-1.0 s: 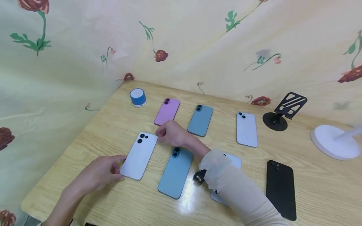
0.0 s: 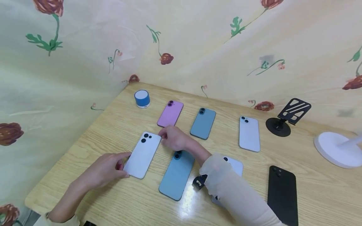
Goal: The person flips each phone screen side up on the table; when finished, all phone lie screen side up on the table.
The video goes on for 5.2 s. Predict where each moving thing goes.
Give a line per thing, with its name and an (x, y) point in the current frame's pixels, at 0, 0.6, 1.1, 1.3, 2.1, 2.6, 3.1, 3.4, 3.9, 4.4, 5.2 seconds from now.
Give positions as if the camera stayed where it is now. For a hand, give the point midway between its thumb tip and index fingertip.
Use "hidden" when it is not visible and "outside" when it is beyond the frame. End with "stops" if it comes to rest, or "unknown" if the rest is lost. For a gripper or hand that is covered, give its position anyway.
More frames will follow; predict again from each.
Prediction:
white phone with black camera lenses: (143, 155) (144, 155) (146, 155) (147, 154) (149, 156) (151, 155) (149, 152) (149, 151) (145, 150) stops
left hand: (136, 166) (138, 165) (141, 163) (142, 163) (146, 170) (150, 171) (147, 168) (148, 164) (144, 159) (136, 155) (136, 157)

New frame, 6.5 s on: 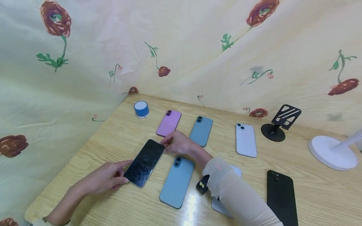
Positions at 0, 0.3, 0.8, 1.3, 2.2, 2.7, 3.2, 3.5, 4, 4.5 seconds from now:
left hand: (138, 171) (137, 171) (136, 170) (153, 154) (163, 131) (164, 131) (164, 131) stops
right hand: (168, 149) (168, 149) (168, 148) (175, 139) (188, 119) (187, 115) stops

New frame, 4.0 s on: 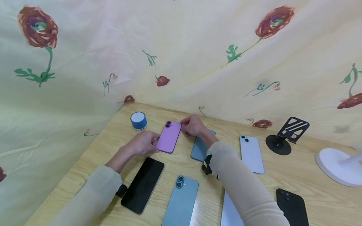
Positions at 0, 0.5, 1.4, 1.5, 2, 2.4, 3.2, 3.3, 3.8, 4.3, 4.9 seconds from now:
left hand: (165, 143) (165, 142) (166, 143) (165, 143) (167, 145) (168, 148) (171, 146) (170, 145) (168, 141) (166, 137) (160, 136)

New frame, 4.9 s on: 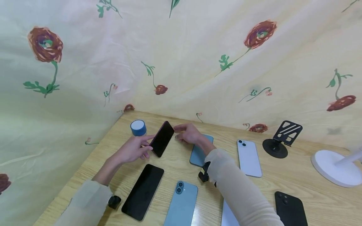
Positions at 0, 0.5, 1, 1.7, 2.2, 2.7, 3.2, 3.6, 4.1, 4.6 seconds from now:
pink phone: (162, 139) (161, 140) (162, 141) (163, 142) (165, 143) (166, 144) (169, 144) stops
left hand: (159, 142) (156, 144) (157, 148) (160, 148) (160, 149) (160, 149) (168, 142) (192, 148) (198, 154) (198, 158)
right hand: (180, 133) (178, 135) (175, 135) (178, 136) (179, 137) (180, 138) (196, 130) (215, 133) (220, 138) (220, 139)

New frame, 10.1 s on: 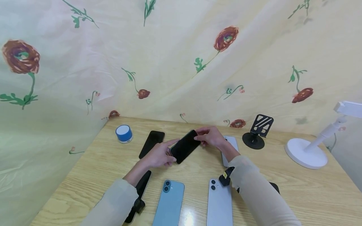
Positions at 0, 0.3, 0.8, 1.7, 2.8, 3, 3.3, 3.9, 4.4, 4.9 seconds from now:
left hand: (183, 150) (183, 151) (182, 151) (182, 152) (181, 152) (181, 153) (180, 154) (199, 152) (224, 156) (230, 159)
right hand: (201, 136) (201, 136) (200, 138) (202, 141) (200, 139) (200, 139) (200, 138) (223, 131) (240, 137) (240, 140)

